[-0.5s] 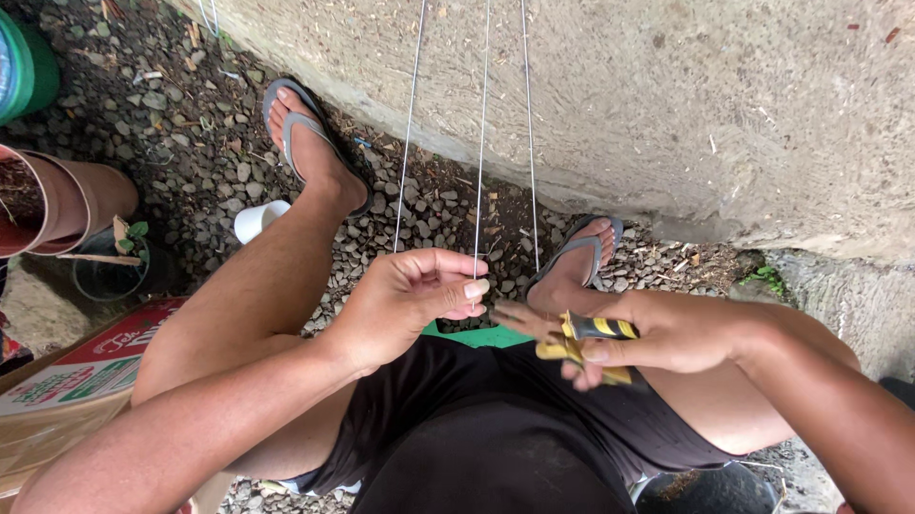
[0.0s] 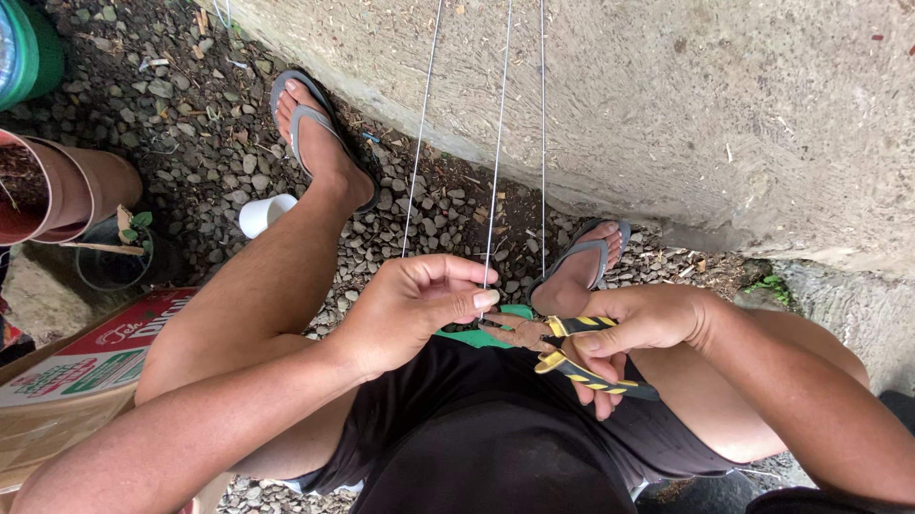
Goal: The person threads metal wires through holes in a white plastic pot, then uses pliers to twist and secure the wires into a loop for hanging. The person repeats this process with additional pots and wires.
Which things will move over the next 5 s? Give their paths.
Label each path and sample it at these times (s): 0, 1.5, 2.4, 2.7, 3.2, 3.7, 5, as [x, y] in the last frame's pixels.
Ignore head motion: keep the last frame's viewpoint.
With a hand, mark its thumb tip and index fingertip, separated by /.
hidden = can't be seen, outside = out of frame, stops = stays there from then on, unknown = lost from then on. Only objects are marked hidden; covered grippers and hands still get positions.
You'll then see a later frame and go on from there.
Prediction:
yellow and black pliers: [558, 347] [553, 342] [537, 326] [563, 303] [734, 92] [705, 100] [707, 114]
three-strand metal wire hanger: [497, 150] [496, 146] [494, 142] [489, 140] [492, 129] [496, 121] [487, 64]
left hand: [485, 300]/[493, 283] [479, 305]/[487, 291] [474, 295]/[481, 277] [468, 289]/[479, 271] [471, 286]/[482, 268] [479, 298]/[484, 273] [510, 293]/[515, 272]
right hand: [580, 344]/[612, 378] [584, 391]/[619, 353] [552, 356]/[565, 345] [576, 323]/[574, 323] [697, 116]/[724, 126] [676, 123]/[715, 123] [464, 169]/[412, 200]

